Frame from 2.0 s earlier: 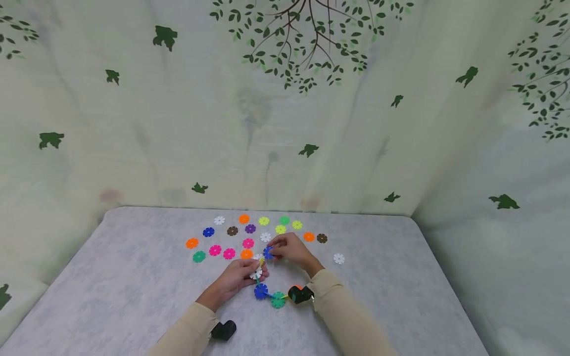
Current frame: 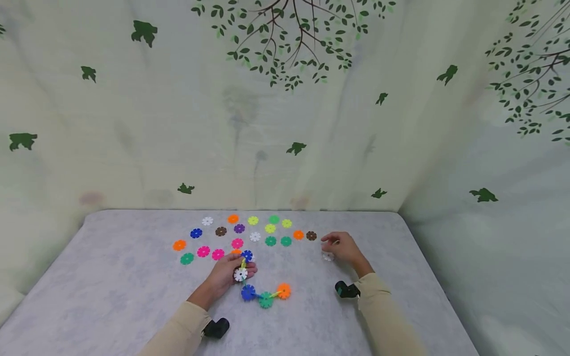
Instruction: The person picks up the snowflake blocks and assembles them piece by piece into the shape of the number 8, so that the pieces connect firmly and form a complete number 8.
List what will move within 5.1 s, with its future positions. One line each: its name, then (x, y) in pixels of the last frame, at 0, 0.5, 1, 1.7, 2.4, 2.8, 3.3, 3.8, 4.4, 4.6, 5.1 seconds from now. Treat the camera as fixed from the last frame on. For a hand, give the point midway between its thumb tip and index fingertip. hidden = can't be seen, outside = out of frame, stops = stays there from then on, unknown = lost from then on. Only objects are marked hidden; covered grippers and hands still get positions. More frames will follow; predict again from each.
blue snowflake block: (247, 255) (248, 257) (248, 258) (248, 259) (248, 261) (247, 265) (243, 265) stops
white snowflake block: (327, 255) (320, 254) (267, 252) (257, 253) (253, 256) (253, 257) (250, 258) (247, 259) stops
brown snowflake block: (311, 235) (311, 235) (311, 235) (311, 235) (311, 235) (311, 235) (310, 236) (304, 236) (256, 249) (254, 250) (250, 251)
right hand: (312, 245) (312, 253) (261, 251) (249, 253) (247, 256) (257, 251) (303, 234) (297, 235) (251, 246) (248, 247) (244, 249)

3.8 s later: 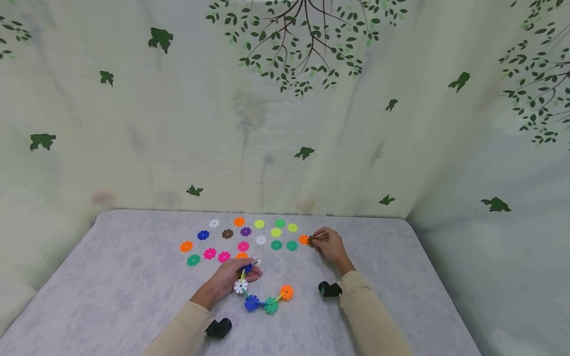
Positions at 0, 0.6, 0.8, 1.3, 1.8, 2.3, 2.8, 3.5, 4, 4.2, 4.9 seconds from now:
blue snowflake block: (247, 268) (246, 269) (246, 268) (246, 269) (246, 270) (243, 274) (236, 279) stops
white snowflake block: (254, 262) (252, 261) (253, 261) (252, 262) (252, 262) (249, 265) (240, 269) stops
brown snowflake block: (311, 240) (263, 252) (260, 253) (257, 254) (256, 255) (255, 258) (246, 261) (248, 260) (248, 262) stops
left hand: (248, 261) (247, 261) (246, 260) (245, 261) (245, 261) (246, 259) (234, 263) (238, 260) (237, 262) (237, 262) (244, 260)
right hand: (304, 239) (257, 249) (255, 249) (251, 251) (251, 253) (248, 253) (248, 261) (255, 255) (250, 259) stops

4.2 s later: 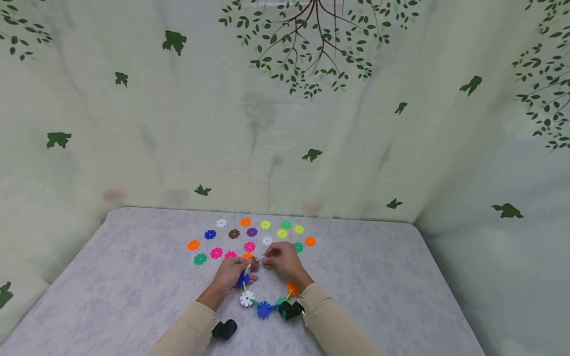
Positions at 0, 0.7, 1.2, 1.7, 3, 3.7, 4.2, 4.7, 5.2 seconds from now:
multicolored snowflake block chain: (264, 310) (265, 311) (266, 312) (285, 302) stops
blue snowflake block: (243, 280) (244, 281) (244, 283) (253, 285) (254, 286) (253, 287) (252, 289) (252, 292) (250, 294)
white snowflake block: (248, 269) (249, 271) (248, 274) (253, 273) (254, 274) (254, 275) (254, 277) (252, 280) (250, 282)
green snowflake block: (298, 247) (298, 247) (298, 247) (298, 246) (272, 251) (269, 254) (268, 256) (266, 258) (263, 259)
left hand: (243, 262) (250, 261) (253, 265) (253, 263) (256, 260) (256, 261) (258, 264) (254, 259) (252, 259)
right hand: (255, 259) (256, 259) (261, 259) (288, 246) (264, 246) (261, 249) (260, 253) (270, 244) (302, 243)

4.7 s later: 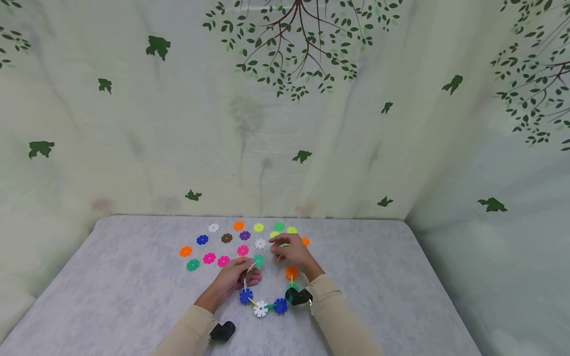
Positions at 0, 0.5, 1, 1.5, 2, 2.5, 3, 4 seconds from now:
orange snowflake block: (305, 241) (302, 243) (286, 249) (267, 259) (266, 259) (263, 260) (264, 258) (259, 262)
right hand: (263, 246) (295, 244) (280, 248) (262, 261) stops

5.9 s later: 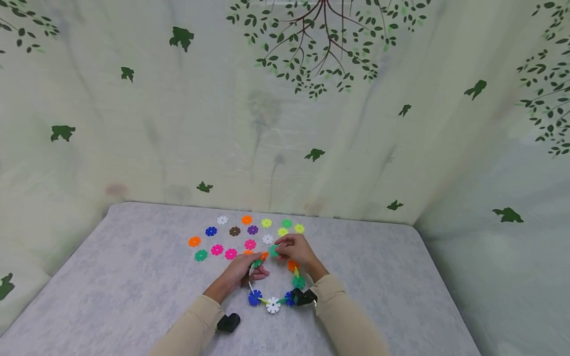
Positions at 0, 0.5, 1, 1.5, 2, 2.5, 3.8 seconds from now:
green snowflake block: (274, 251) (271, 250) (269, 252) (268, 253) (265, 256) (264, 256) (260, 255)
yellow snowflake block: (299, 228) (299, 228) (299, 228) (299, 228) (299, 228) (299, 228) (275, 248)
right hand: (267, 247) (266, 246) (263, 248) (263, 251) (258, 253) (282, 237) (270, 249)

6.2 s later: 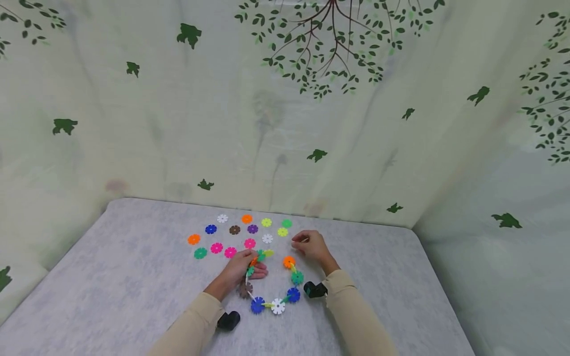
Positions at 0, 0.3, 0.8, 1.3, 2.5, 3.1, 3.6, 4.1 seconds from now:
yellow snowflake block: (282, 231) (282, 231) (282, 231) (283, 234) (284, 247) (280, 248) (277, 249) (276, 250)
right hand: (284, 242) (279, 234) (274, 233) (276, 235) (280, 244) (277, 246) (274, 247) (273, 248)

